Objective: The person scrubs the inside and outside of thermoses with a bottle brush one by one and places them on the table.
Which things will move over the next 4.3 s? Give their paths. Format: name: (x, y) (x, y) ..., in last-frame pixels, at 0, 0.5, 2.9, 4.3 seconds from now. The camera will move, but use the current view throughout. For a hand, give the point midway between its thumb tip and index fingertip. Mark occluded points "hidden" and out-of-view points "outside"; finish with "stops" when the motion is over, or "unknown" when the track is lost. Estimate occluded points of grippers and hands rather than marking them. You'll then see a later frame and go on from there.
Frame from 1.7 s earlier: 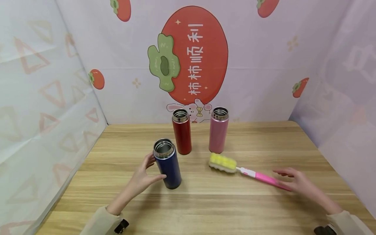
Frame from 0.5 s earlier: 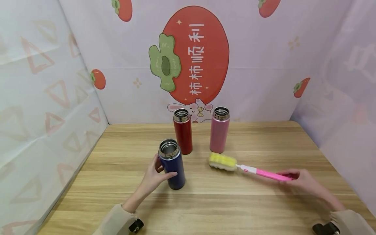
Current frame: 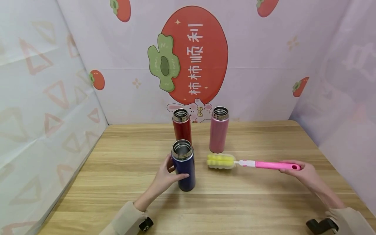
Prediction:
blue thermos: (185, 168) (195, 169) (200, 170) (201, 170)
pink-handled bottle brush with yellow sponge: (253, 164) (251, 158) hidden (209, 97)
left hand: (182, 164) (194, 164) (200, 165) (200, 165)
right hand: (282, 167) (285, 158) unknown

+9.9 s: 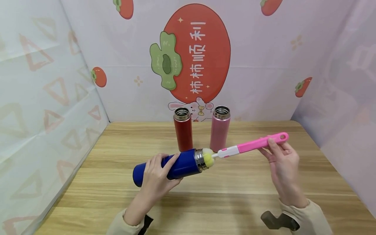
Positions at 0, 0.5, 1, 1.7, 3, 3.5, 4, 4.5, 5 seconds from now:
blue thermos: (171, 168) (172, 166) (177, 165) (175, 165) (170, 166) (173, 166) (179, 165) (177, 166) (174, 166)
pink-handled bottle brush with yellow sponge: (232, 151) (221, 151) (207, 156) (220, 152) (232, 150) (220, 154) (208, 157) (212, 156) (227, 151)
left hand: (181, 167) (182, 165) (187, 165) (184, 165) (179, 166) (184, 167) (189, 166) (187, 166) (184, 166)
right hand: (271, 138) (256, 141) (237, 150) (258, 140) (272, 137) (254, 143) (239, 150) (247, 145) (267, 138)

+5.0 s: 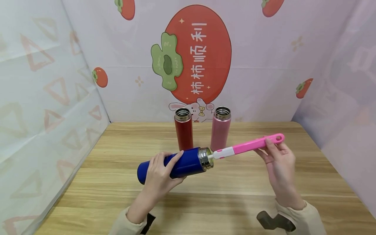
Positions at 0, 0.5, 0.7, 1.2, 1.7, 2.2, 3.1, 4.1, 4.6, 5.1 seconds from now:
blue thermos: (175, 166) (174, 167) (175, 167) (176, 166) (176, 165) (181, 164) (173, 165) (168, 169) (166, 169) (164, 170)
pink-handled bottle brush with yellow sponge: (227, 151) (238, 150) (240, 150) (240, 149) (229, 151) (211, 156) (226, 152) (236, 152) (242, 151) (248, 150)
left hand: (184, 167) (182, 168) (184, 168) (187, 166) (186, 165) (191, 166) (181, 166) (176, 169) (174, 170) (173, 171)
right hand: (268, 139) (280, 137) (282, 137) (281, 136) (268, 139) (244, 149) (265, 140) (276, 140) (283, 141) (289, 140)

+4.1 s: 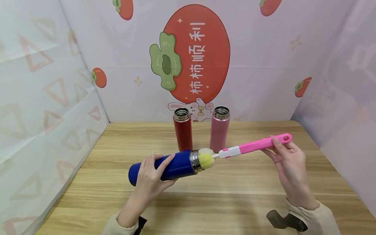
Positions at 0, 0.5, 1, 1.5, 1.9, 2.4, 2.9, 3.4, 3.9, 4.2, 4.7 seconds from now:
blue thermos: (167, 168) (165, 169) (163, 169) (160, 170) (164, 171) (167, 172) (168, 171) (166, 169) (167, 168) (167, 168) (170, 170)
pink-handled bottle brush with yellow sponge: (234, 151) (240, 150) (247, 149) (261, 145) (255, 138) (245, 136) (245, 138) (248, 149) (250, 152) (252, 148) (251, 142)
left hand: (175, 169) (174, 170) (172, 171) (168, 171) (172, 172) (176, 173) (176, 171) (175, 169) (173, 169) (173, 169) (175, 172)
right hand: (274, 139) (281, 140) (288, 139) (305, 135) (296, 129) (287, 126) (286, 128) (287, 133) (288, 134) (290, 132) (290, 128)

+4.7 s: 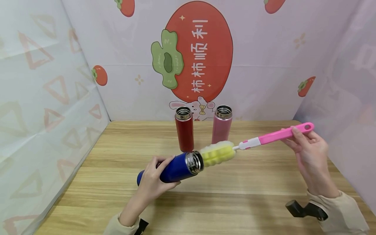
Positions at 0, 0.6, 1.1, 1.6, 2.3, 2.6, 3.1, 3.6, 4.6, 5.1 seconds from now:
blue thermos: (172, 170) (175, 167) (181, 169) (186, 168) (189, 167) (188, 166) (186, 164) (185, 162) (189, 171) (188, 171)
pink-handled bottle brush with yellow sponge: (254, 142) (259, 142) (262, 141) (254, 133) (240, 122) (237, 134) (235, 147) (233, 162) (241, 127) (244, 122)
left hand: (177, 172) (179, 166) (175, 155) (177, 151) (179, 147) (177, 146) (174, 144) (173, 143) (179, 149) (183, 153)
right hand: (294, 129) (300, 130) (303, 130) (294, 118) (277, 110) (272, 119) (268, 130) (261, 138) (278, 113) (283, 111)

